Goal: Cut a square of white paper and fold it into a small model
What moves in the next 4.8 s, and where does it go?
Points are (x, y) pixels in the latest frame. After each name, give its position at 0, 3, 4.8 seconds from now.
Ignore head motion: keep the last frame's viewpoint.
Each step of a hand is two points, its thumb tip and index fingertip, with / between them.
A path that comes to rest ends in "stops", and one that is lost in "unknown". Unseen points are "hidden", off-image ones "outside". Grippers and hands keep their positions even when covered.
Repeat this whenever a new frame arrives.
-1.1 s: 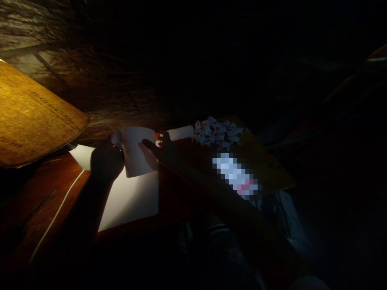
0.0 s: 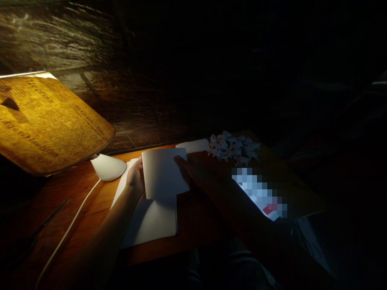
white paper sheet: (164, 172) (173, 169) (173, 168)
left hand: (147, 154)/(152, 158) (154, 161)/(155, 162) (153, 160)/(155, 163)
right hand: (172, 155)/(176, 163) (184, 156)/(188, 160) (185, 155)/(188, 160)

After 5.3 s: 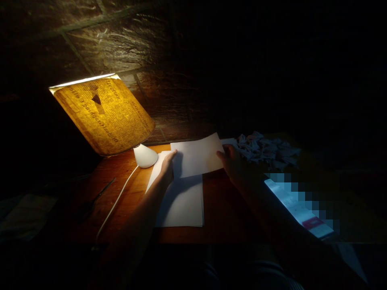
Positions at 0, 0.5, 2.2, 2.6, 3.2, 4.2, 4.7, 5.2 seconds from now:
white paper sheet: (197, 157) (194, 162) (205, 150) (194, 157) (198, 171) (197, 180) (201, 177) (209, 174)
right hand: (218, 152)/(220, 149) (207, 158)/(203, 156) unknown

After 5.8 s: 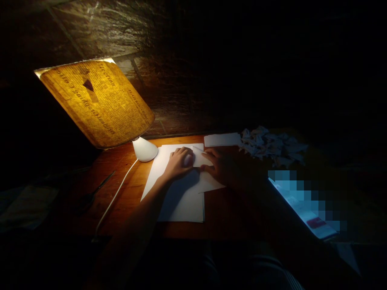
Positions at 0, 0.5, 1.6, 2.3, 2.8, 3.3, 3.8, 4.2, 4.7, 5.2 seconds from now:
right hand: (202, 167)/(201, 155) (201, 172)/(201, 163) (199, 178)/(199, 168) (199, 178)/(199, 170) (199, 177)/(200, 171) (199, 177)/(200, 170) (200, 178)/(200, 171) (200, 177)/(200, 171) (200, 169)/(201, 170) (202, 169)/(200, 170)

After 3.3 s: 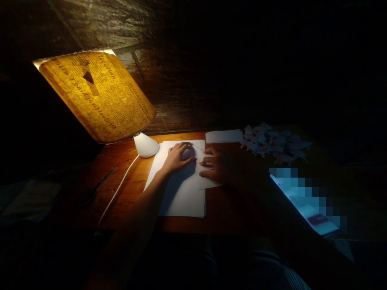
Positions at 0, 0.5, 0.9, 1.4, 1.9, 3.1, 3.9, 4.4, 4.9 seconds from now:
white paper sheet: (199, 168) (199, 169) (199, 169) (200, 170) (201, 170) (204, 169) (206, 169) (207, 171) (208, 171)
left hand: (195, 158)/(193, 150) (195, 158)/(193, 149) (196, 158)/(193, 150) (197, 159)/(194, 149) (197, 160)/(196, 150) (199, 161)/(197, 151) (197, 162)/(203, 150) stops
right hand: (201, 174)/(201, 167) (201, 174)/(202, 167) (201, 174)/(202, 167) (201, 166)/(202, 167) (203, 166)/(202, 166) (208, 161)/(203, 151) (208, 161)/(205, 152) (218, 160)/(216, 161) (227, 161)/(227, 162)

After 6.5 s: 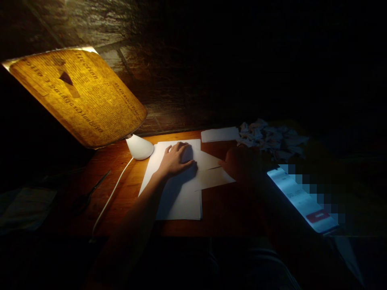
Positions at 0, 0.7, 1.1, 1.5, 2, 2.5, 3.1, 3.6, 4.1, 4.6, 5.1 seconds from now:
white paper sheet: (204, 170) (204, 171) (200, 166) (198, 145) (195, 152) (189, 168) (193, 163) (197, 163) (199, 174) (201, 177) (202, 180)
left hand: (195, 161)/(191, 146) (193, 161)/(196, 145) (187, 153)/(190, 153) (192, 152)/(187, 150) (188, 150)/(188, 149) (163, 158)/(157, 157) (176, 157)/(176, 151) (179, 163)/(177, 160) (178, 167)/(177, 165) (178, 177)/(187, 174) (183, 178)/(190, 174)
right hand: (220, 159)/(229, 159) (218, 163)/(218, 161) (213, 151)/(214, 145) (211, 144)/(217, 138) (204, 154)/(209, 144) (199, 165)/(198, 150) (202, 158)/(201, 153) (205, 156)/(206, 154) (208, 163)/(205, 162) (212, 165)/(204, 167) (205, 175)/(202, 172)

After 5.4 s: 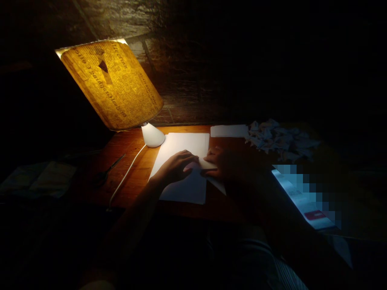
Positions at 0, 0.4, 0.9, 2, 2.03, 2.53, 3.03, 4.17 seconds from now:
left hand: (192, 168)/(199, 163) (191, 168)/(199, 165) (192, 169)/(201, 164) (188, 162)/(185, 162) (187, 162)/(185, 162) (185, 161)/(182, 164) (152, 149)/(155, 153) (116, 178)/(111, 179)
right hand: (202, 174)/(207, 167) (201, 173)/(207, 168) (199, 172)/(201, 164) (215, 158)/(220, 162) (215, 158)/(221, 162) (201, 168)/(211, 158) (210, 146)/(210, 149) (209, 149)/(207, 140)

